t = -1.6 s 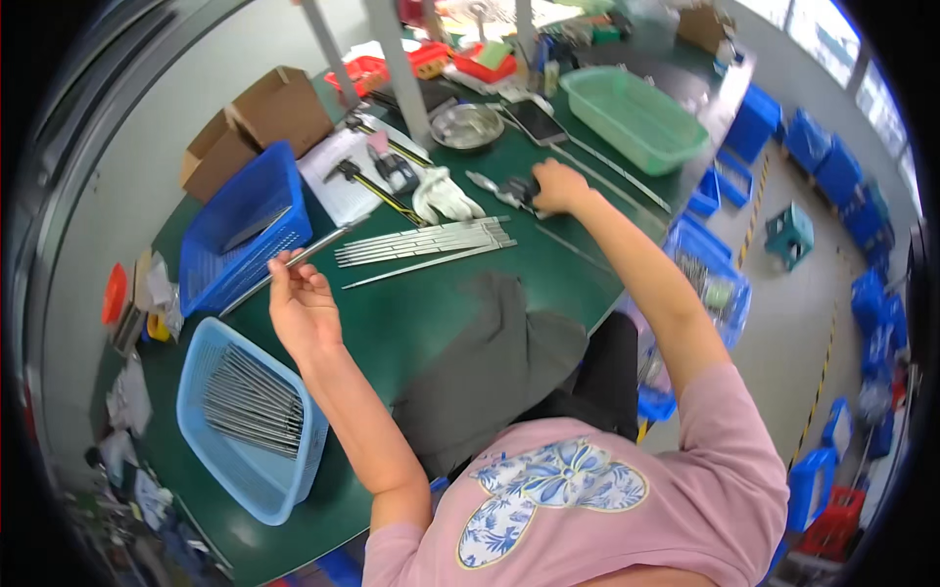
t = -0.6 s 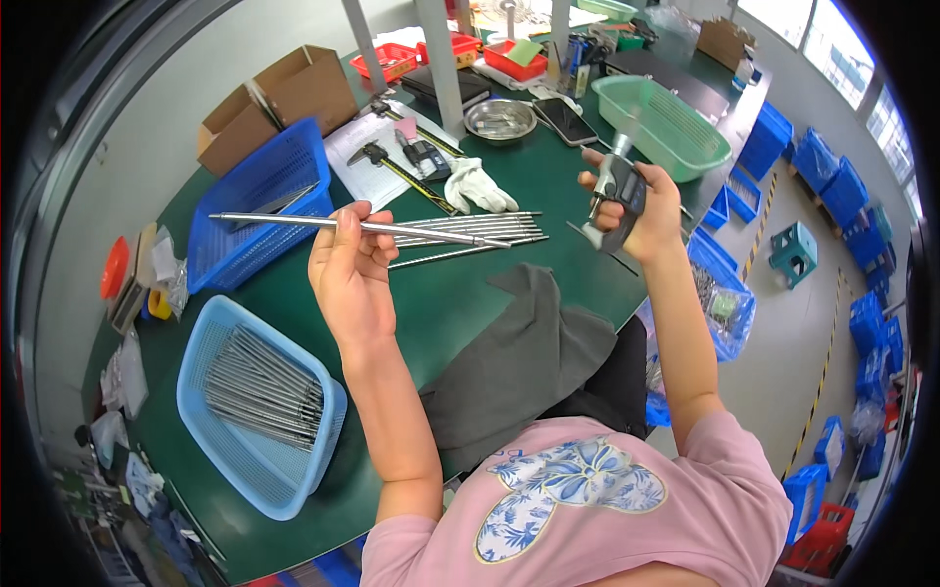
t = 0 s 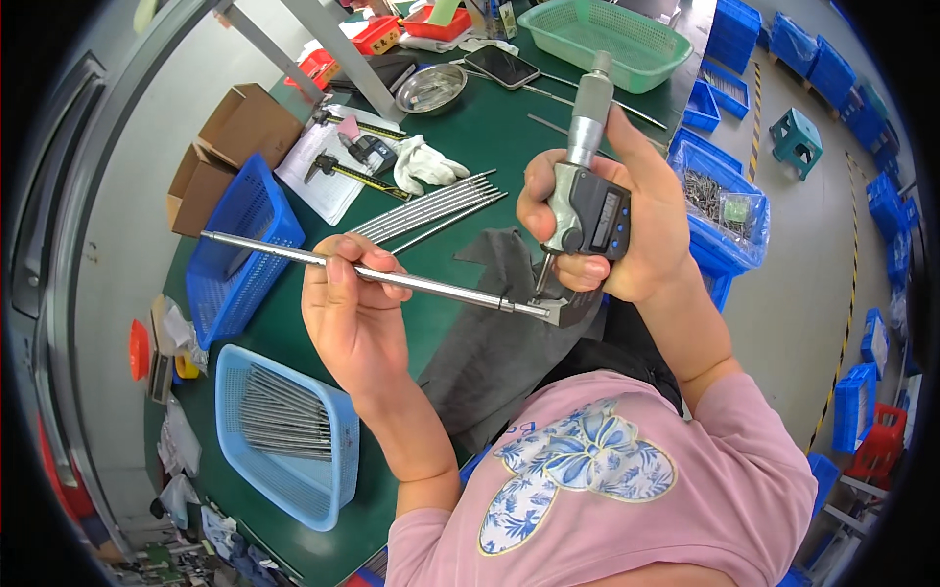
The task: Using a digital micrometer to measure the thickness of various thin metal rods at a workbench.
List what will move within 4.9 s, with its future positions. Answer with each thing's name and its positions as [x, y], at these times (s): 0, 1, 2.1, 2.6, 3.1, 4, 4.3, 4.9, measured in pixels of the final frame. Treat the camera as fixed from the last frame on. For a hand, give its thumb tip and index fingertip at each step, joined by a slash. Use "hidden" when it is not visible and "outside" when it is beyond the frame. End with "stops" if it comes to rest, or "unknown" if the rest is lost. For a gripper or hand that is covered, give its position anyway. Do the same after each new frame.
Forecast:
digital micrometer: [585, 205] [572, 221] [560, 229] [563, 234] [559, 235] [568, 237] [566, 230] [601, 119]
thin steel rod: [374, 274] [381, 271] [387, 269] [384, 276] [384, 277] [378, 281] [376, 283] [462, 260]
left hand: [327, 261]/[352, 247] [344, 255]/[371, 246] [343, 248]/[365, 236] stops
right hand: [618, 102]/[545, 188] [609, 116]/[514, 203] [605, 124]/[503, 214] [601, 132]/[506, 217] [598, 131]/[493, 224] [599, 138]/[515, 220] [598, 140]/[507, 210] [584, 98]/[573, 83]

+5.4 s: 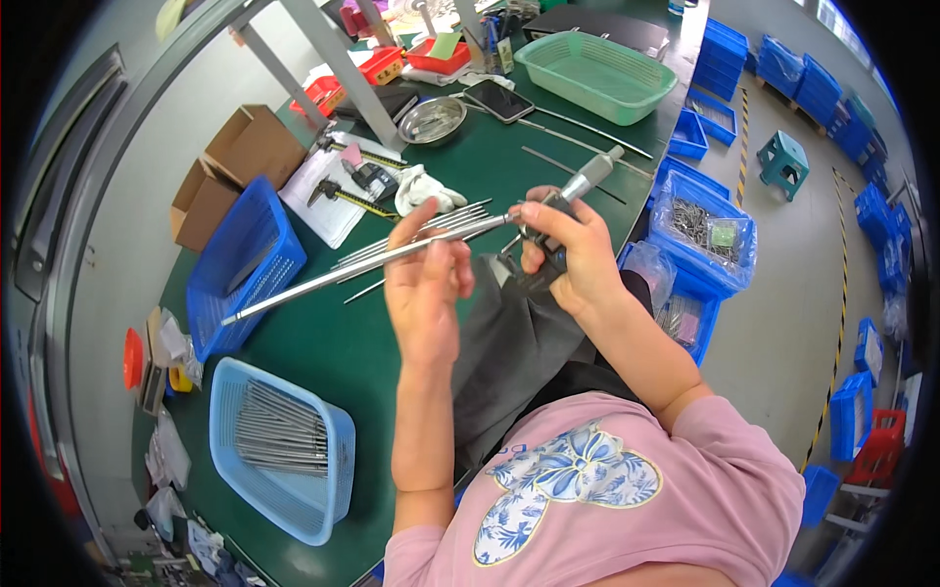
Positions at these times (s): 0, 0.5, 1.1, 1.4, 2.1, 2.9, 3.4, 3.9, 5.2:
digital micrometer: [555, 223] [596, 235] [584, 234] [583, 239] [572, 242] [569, 248] [566, 248] [570, 248] [738, 297]
thin steel rod: [370, 264] [413, 279] [418, 277] [419, 275] [424, 277] [417, 283] [419, 286] [423, 286] [242, 254]
left hand: [431, 246]/[421, 207] [423, 268]/[458, 279] [446, 268]/[476, 283] [447, 269]/[474, 286] [433, 269]/[458, 288] [427, 275]/[455, 292] [426, 276]/[450, 294] [428, 273]/[455, 296] [237, 247]/[235, 250]
right hand: [533, 204]/[531, 194] [639, 141]/[548, 212] [617, 138]/[530, 215] [613, 138]/[533, 222] [605, 148]/[519, 236] [602, 153]/[513, 228] [598, 157]/[513, 234] [605, 154]/[514, 231] [761, 266]/[727, 259]

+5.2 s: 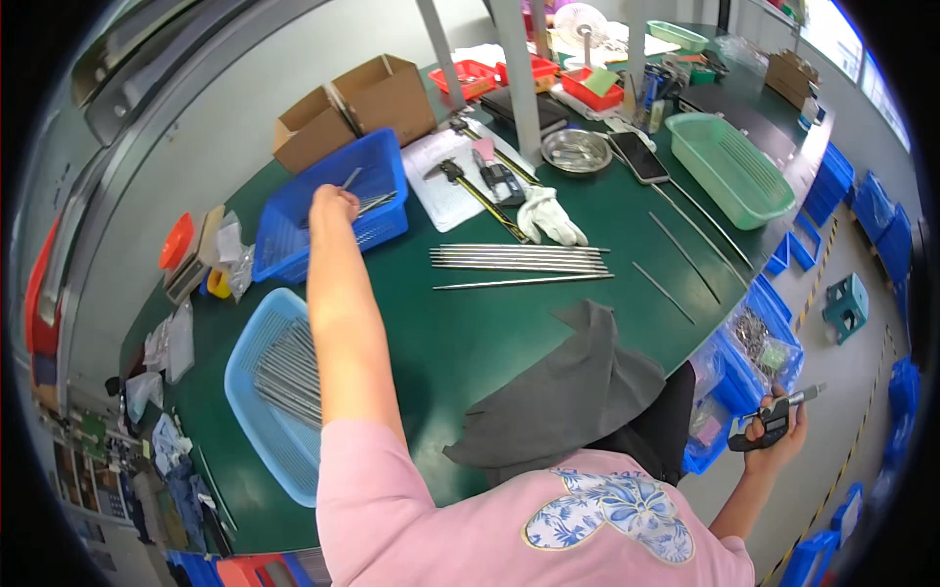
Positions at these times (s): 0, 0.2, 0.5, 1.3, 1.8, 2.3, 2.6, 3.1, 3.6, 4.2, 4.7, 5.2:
digital micrometer: [773, 420] [780, 428] [767, 411] [729, 392] [710, 358] [704, 366] [700, 371] [758, 373] [729, 361] [726, 363] [725, 365] [717, 362]
thin steel rod: [523, 280] [523, 280] [523, 280] [535, 288] [594, 346] [593, 361] [586, 364] [591, 335] [584, 344] stops
left hand: [335, 184]/[333, 185] [336, 190]/[329, 191] [455, 235]/[456, 233] [507, 297]/[509, 291] [545, 341]/[553, 333] [557, 369]/[558, 362] [610, 377]/[623, 383] [613, 336]/[613, 339] [617, 357]/[615, 357] [615, 359]/[610, 357] [615, 358]/[609, 353] [608, 351]/[603, 350]
right hand: [801, 400]/[777, 383] [810, 410]/[788, 388] [794, 394]/[771, 375] [752, 376]/[722, 362] [708, 347]/[697, 334] [679, 367]/[684, 355] [670, 375]/[677, 362] [799, 344]/[733, 346] [769, 301]/[710, 329] [770, 303]/[699, 337] [772, 301]/[695, 339] [762, 301]/[687, 335]

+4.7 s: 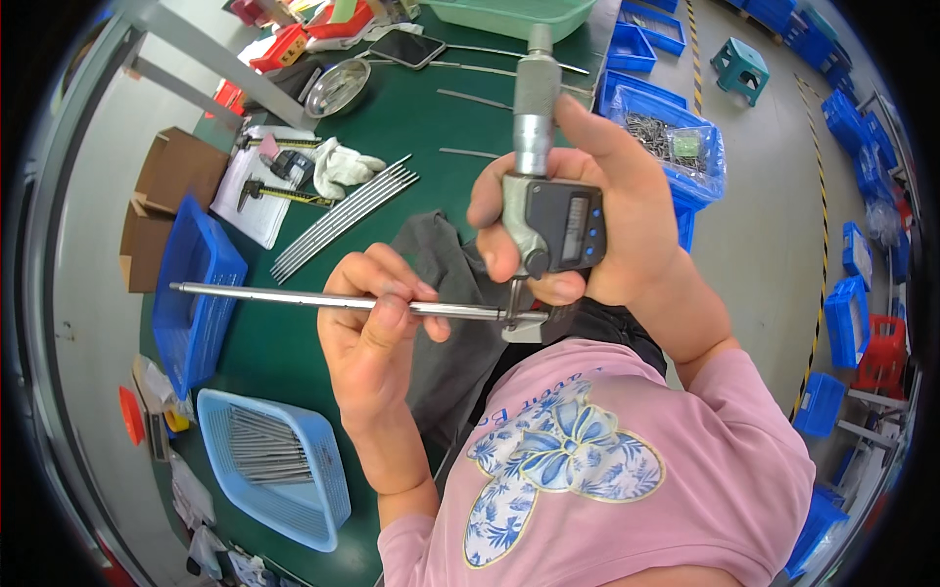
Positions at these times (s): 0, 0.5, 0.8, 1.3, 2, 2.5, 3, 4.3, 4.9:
digital micrometer: [549, 217] [540, 218] [539, 222] [540, 222] [536, 223] [538, 227] [541, 228] [514, 180] [556, 198]
thin steel rod: [360, 302] [362, 302] [365, 308] [363, 305] [365, 308] [366, 310] hidden [328, 245] [346, 296]
right hand: [572, 91]/[479, 213] [560, 102]/[468, 215] [559, 110]/[471, 215] [560, 112]/[466, 213] [560, 107]/[463, 224] [564, 108]/[471, 225] [560, 119]/[484, 225] [491, 156]/[489, 151] [585, 81]/[496, 174]

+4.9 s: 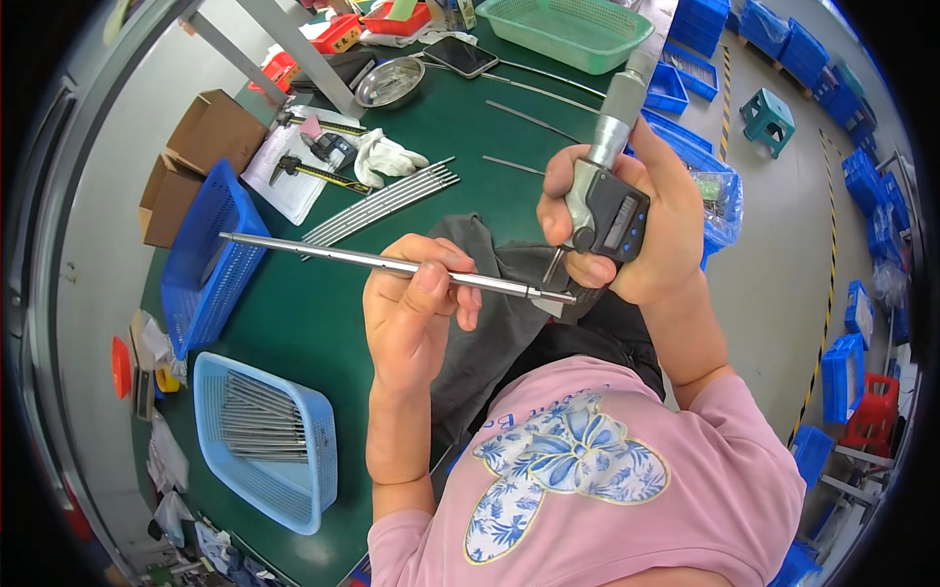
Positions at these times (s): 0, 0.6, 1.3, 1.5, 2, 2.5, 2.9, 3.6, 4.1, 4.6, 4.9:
digital micrometer: [605, 208] [590, 211] [592, 214] [592, 215] [585, 220] [587, 218] [578, 219] [581, 222] [584, 224] [577, 225] [575, 216]
right hand: [641, 113]/[558, 178] [617, 119]/[538, 187] [624, 118]/[537, 191] [627, 118]/[536, 198] [614, 120]/[530, 210] [620, 120]/[531, 204] [614, 116]/[514, 210] [612, 123]/[523, 210] [620, 130]/[521, 205] [611, 128]/[514, 215] [608, 118]/[512, 205]

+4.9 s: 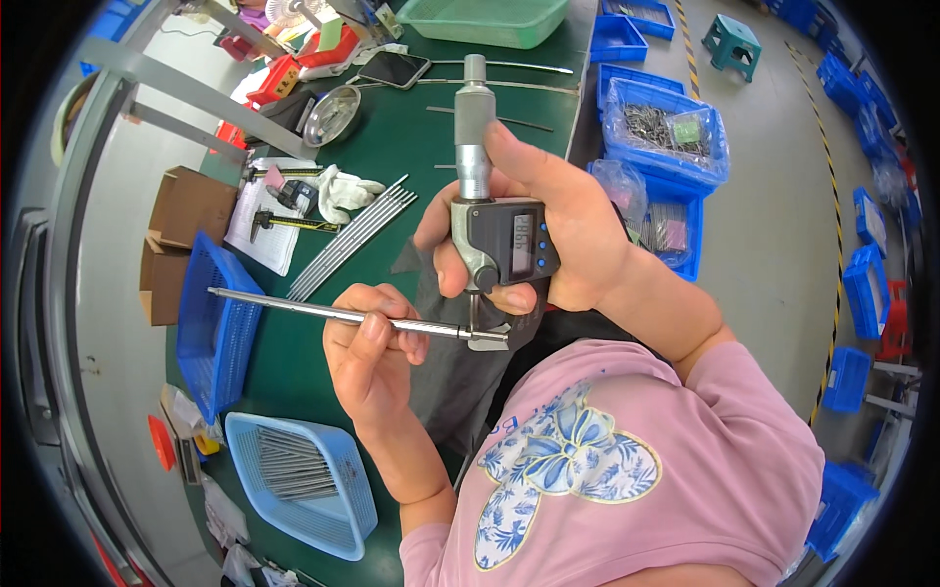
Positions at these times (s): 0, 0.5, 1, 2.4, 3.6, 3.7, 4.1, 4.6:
digital micrometer: [496, 235] [612, 202] [664, 203] [607, 229] [536, 208] [529, 215] [514, 222] [531, 217]
thin steel rod: [357, 317] [209, 288] [221, 316] hidden hidden hidden hidden hidden
thin steel rod: hidden [365, 248] [365, 248] [342, 236] [345, 290] [346, 297] [348, 298] [344, 317]
left hand: [373, 320]/[394, 310] [214, 266]/[213, 275] [210, 306]/[217, 299] [312, 254]/[327, 251] [376, 273]/[387, 267] [367, 280]/[383, 277] [354, 281]/[376, 287] [361, 315]/[370, 302]
right hand: [505, 116]/[431, 240] [629, 140]/[576, 168] [685, 155]/[638, 160] [612, 193]/[582, 193] [501, 232]/[499, 190] [499, 232]/[497, 193] [481, 241]/[476, 207] [565, 103]/[476, 202]

